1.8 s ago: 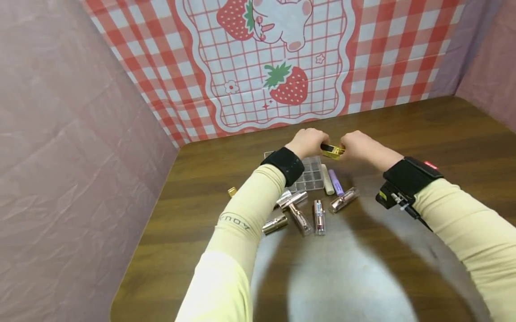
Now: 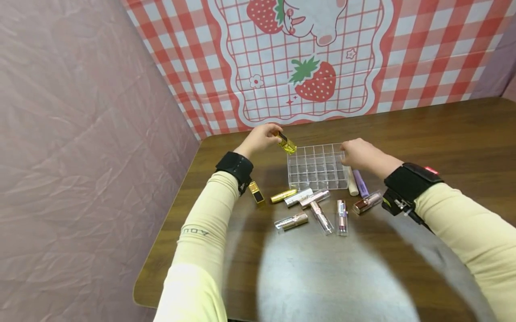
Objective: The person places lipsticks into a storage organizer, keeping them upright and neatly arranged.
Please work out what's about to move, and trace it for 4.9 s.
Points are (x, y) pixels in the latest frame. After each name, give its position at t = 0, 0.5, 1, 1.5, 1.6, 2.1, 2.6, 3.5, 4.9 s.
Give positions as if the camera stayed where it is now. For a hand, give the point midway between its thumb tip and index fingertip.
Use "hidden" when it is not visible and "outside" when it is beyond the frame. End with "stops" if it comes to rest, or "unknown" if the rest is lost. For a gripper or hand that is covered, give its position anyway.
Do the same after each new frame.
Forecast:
left hand: (287, 135) (292, 138) (295, 141) (297, 143) (297, 143) (296, 139) (261, 146) (251, 170) (259, 185)

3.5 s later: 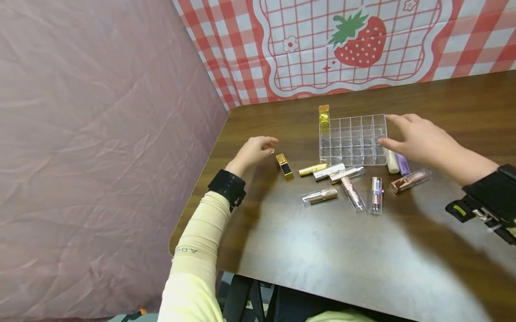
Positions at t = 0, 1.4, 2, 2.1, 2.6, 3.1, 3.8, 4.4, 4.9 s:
black and gold square lipstick: (285, 166) (284, 167) (284, 167) (284, 166) (286, 166) (288, 157) (298, 135) (302, 134) (319, 133)
left hand: (281, 145) (288, 161) (288, 163) (288, 164) (286, 163) (288, 156) (298, 139) (302, 140) (314, 139)
right hand: (385, 126) (383, 134) (383, 136) (382, 136) (381, 137) (382, 141) (381, 144) (381, 144) (338, 132)

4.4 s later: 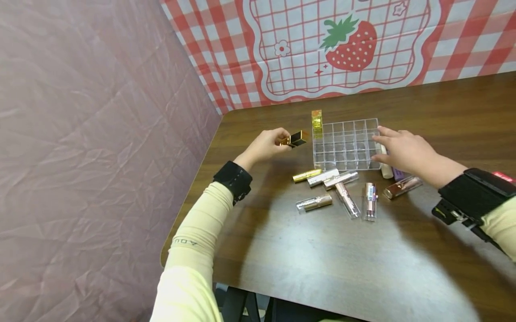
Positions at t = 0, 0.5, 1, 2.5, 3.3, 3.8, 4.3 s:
black and gold square lipstick: (295, 140) (311, 139) (314, 139) (329, 118) (328, 122) stops
left hand: (295, 144) (307, 144) (311, 145) (321, 159) stops
right hand: (374, 148) (331, 137) (324, 141) (337, 113) (334, 117) stops

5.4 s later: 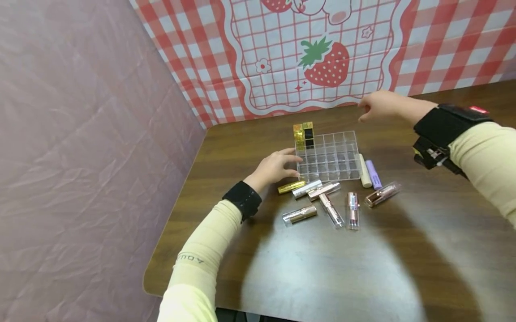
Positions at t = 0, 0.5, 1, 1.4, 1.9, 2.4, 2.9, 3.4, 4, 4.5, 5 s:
purple lipstick tube: (373, 174) (373, 174) (373, 174) (375, 177) (379, 176) (383, 172) (382, 149) (360, 127) (324, 125) (319, 133) (320, 137)
right hand: (361, 117) (378, 140) unknown

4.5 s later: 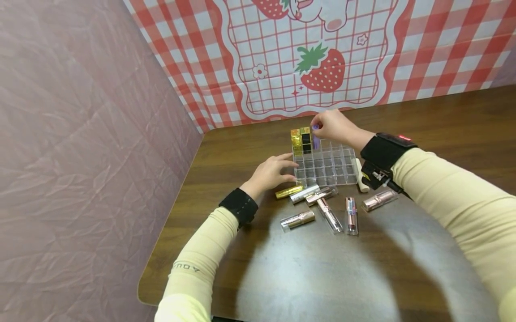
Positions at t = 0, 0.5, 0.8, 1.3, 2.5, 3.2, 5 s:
right hand: (317, 131) (316, 134) (317, 137) (322, 139) (319, 139) (361, 138) unknown

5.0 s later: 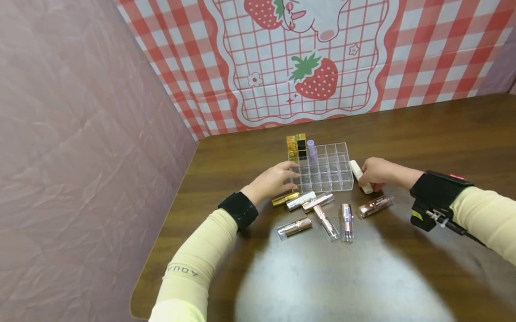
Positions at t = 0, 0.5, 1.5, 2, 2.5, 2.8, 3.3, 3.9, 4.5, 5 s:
cream lipstick tube: hidden (362, 164) (344, 141) (325, 134) (320, 141) (319, 145) stops

